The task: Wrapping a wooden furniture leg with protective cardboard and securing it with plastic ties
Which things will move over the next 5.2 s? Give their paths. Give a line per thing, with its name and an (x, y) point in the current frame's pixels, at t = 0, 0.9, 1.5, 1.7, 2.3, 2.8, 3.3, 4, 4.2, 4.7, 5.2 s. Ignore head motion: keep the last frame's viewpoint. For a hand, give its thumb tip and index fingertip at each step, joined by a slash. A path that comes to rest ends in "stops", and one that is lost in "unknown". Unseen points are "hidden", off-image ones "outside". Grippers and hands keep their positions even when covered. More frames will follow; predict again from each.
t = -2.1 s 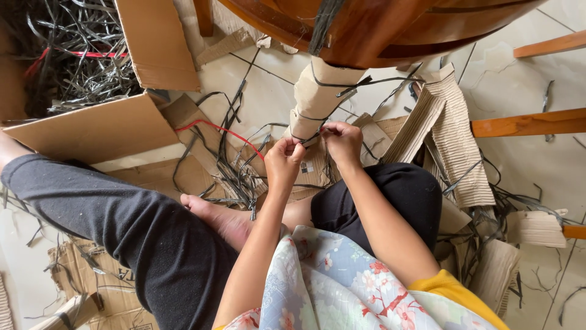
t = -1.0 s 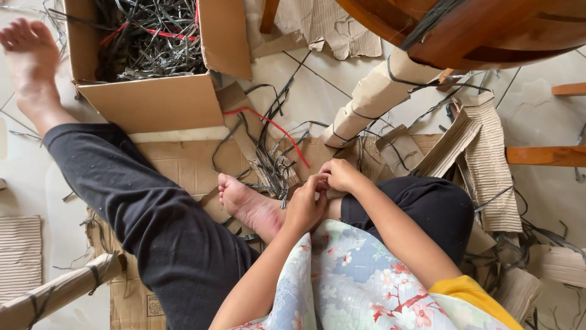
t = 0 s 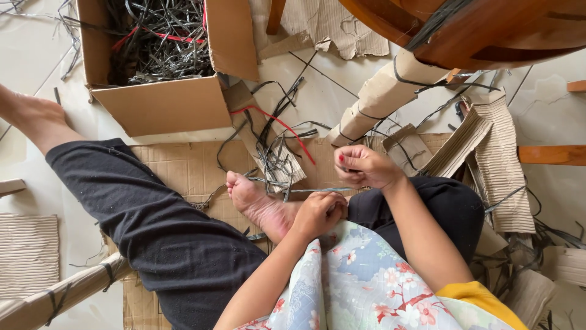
wooden chair with cardboard-covered seat: (467, 35) (467, 35) (467, 35) (467, 35) (467, 35) (467, 35) outside outside outside outside outside
dark grey plastic tie: (316, 190) (372, 127) (363, 129) (362, 130) (320, 141) (356, 129) (478, 96) (466, 86) (444, 105) (444, 104) (443, 115)
left hand: (343, 205)/(345, 204) (345, 195)/(346, 177) (375, 166)/(361, 126) (370, 170)/(353, 128) (335, 179)/(318, 139) (397, 198)/(379, 157) (441, 199)/(464, 178) (484, 189)/(488, 192) (419, 173)/(434, 151) (382, 163)/(341, 128) (371, 163)/(342, 123)
right hand: (337, 155)/(347, 169) (417, 114)/(416, 126) (355, 135)/(353, 131) (346, 128)/(356, 128) (309, 146)/(315, 143) (359, 141)/(368, 136) (457, 83)/(494, 74) (455, 73)/(461, 87) (449, 83)/(459, 86) (450, 94)/(476, 94) (449, 95)/(470, 101)

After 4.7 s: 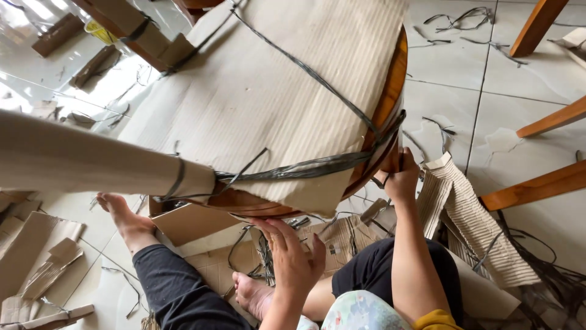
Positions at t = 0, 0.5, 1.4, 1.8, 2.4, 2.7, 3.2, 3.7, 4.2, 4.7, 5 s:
wooden chair with cardboard-covered seat: (279, 115) (285, 111) (330, 97) (321, 95) (314, 115) (309, 114) (296, 113) (291, 121) (282, 115) (289, 128) (273, 149)
dark grey plastic tie: (381, 181) (384, 188) (402, 181) (387, 179) (362, 203) (363, 201) (358, 203) (332, 217) (306, 221) (303, 225) (329, 228)
left hand: (316, 237)/(273, 218) (304, 239)/(271, 215) (307, 221)/(281, 182) (283, 217)/(258, 169) (248, 209)/(217, 165) (246, 196)/(215, 154) (243, 191)/(207, 154) (228, 188)/(169, 155) (274, 258)/(263, 225) (309, 280)/(316, 253) (319, 279)/(330, 266)
right hand: (383, 172)/(398, 169) (383, 173)/(398, 174) (398, 183)/(409, 176) (389, 184)/(400, 178) (370, 196)/(383, 190) (360, 194)/(376, 184) (347, 191)/(372, 184) (323, 211)/(347, 205) (304, 216)/(327, 208) (301, 222)/(322, 212) (309, 239)/(330, 225)

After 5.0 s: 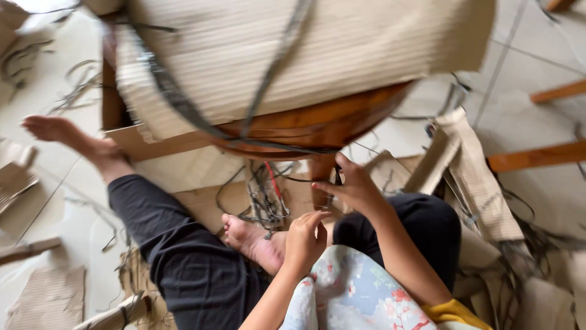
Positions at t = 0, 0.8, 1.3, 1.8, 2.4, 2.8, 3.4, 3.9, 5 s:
small corrugated cardboard sheet: (388, 173) (388, 173) (381, 165) (367, 153) (397, 181) (364, 189) (380, 161) (405, 162) (312, 182)
dark grey plastic tie: (337, 176) (424, 153) (392, 160) (378, 152) hidden hidden hidden hidden (336, 208)
left hand: (318, 226)/(332, 214) (366, 178)/(369, 172) (363, 173)/(362, 171) (341, 162)/(342, 159) (345, 201)/(333, 178) (332, 220)/(304, 229) (310, 223)/(311, 226) (332, 220)/(333, 220) (300, 194)/(306, 187)
right hand: (314, 186)/(338, 174) (417, 141)/(403, 150) (381, 156)/(384, 164) (356, 176)/(372, 143) (381, 186)/(381, 185) (356, 209)/(357, 187) (373, 174)/(379, 169) (394, 172)/(401, 168) (310, 210)/(335, 166)

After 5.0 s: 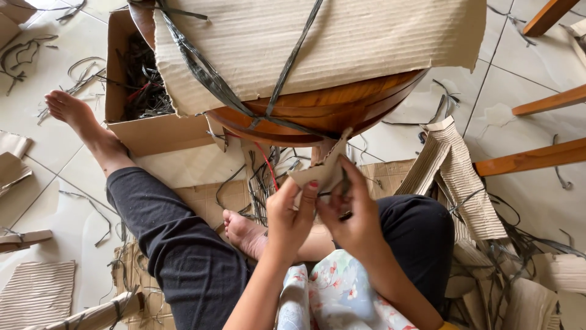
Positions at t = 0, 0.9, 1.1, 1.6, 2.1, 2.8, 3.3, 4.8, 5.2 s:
small corrugated cardboard sheet: (322, 171) (343, 176) (343, 172) (333, 177) (332, 176) (327, 179) (328, 177) (330, 172) (332, 172)
dark grey plastic tie: (344, 197) (384, 158) (393, 150) (359, 169) (364, 165) (363, 153) (390, 134) (394, 139) (366, 142)
left hand: (310, 184)/(316, 177) (342, 193)/(332, 161) (338, 187)/(326, 160) (331, 179)/(324, 164) (329, 164)/(323, 158) (314, 160)/(311, 161) (316, 164)/(310, 163) (316, 157)/(305, 164) (319, 159)/(311, 159)
right hand: (319, 199)/(344, 157) (366, 166)/(368, 187) (368, 167)/(388, 145) (339, 185)/(347, 156) (341, 168)/(347, 157) (344, 155)/(353, 156) (419, 126)/(410, 133) (400, 159)/(403, 159) (365, 154)/(358, 149)

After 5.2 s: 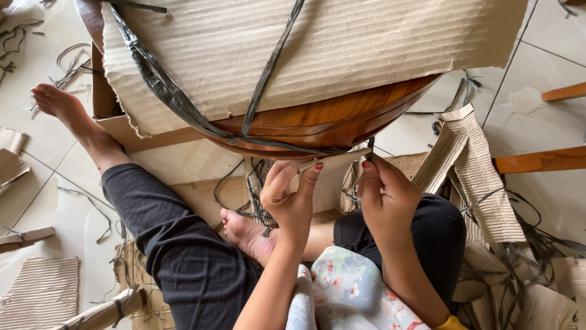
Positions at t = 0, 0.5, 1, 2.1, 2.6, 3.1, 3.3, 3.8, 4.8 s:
dark grey plastic tie: (371, 148) (359, 158) (349, 188) (270, 167) (283, 189) (312, 191) (331, 196) (350, 170) (358, 191)
left hand: (318, 167)/(308, 166) (307, 162)/(300, 163) (305, 165)/(300, 170) (284, 161)/(293, 156) (297, 182)/(315, 186) (331, 180)/(336, 175) (317, 175)/(333, 177) (330, 175)/(334, 177) (342, 182)/(350, 173)
right hand: (369, 162)/(361, 156) (362, 157)/(360, 146) (324, 177)/(341, 166) (311, 152)/(331, 132) (300, 152)/(327, 134) (352, 154)/(343, 145) (353, 155)/(336, 149) (350, 162)/(359, 144) (405, 172)/(410, 153)

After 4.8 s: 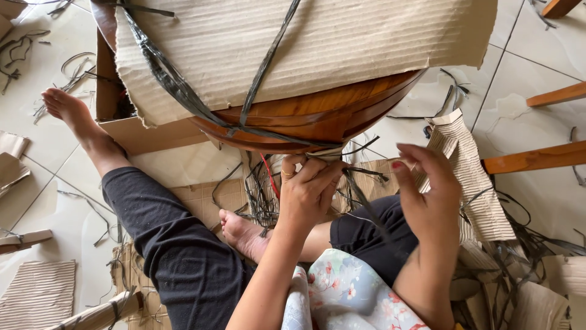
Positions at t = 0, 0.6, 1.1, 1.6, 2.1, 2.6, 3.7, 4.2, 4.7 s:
small corrugated cardboard sheet: (328, 165) (328, 161) (329, 162) (328, 162) (331, 161) (330, 163) (313, 181) stops
dark grey plastic tie: (353, 182) (351, 189) (350, 172) (347, 172) (352, 178) (349, 156) (323, 161) (319, 170) (310, 180)
left hand: (337, 173)/(344, 164) (336, 174)/(343, 166) (334, 173)/(340, 166) (334, 174)/(340, 169) (337, 173)/(342, 168) (336, 171)/(336, 172) (312, 183)/(286, 170) (317, 184)/(315, 190) (256, 196)/(260, 218)
right hand: (396, 162)/(400, 144) (423, 142)/(409, 170) (389, 175)/(378, 178) (399, 173)/(393, 196) (383, 158)/(372, 154) (345, 176)/(342, 171) (334, 172)/(327, 174) (330, 174)/(324, 174) (339, 172)/(334, 174)

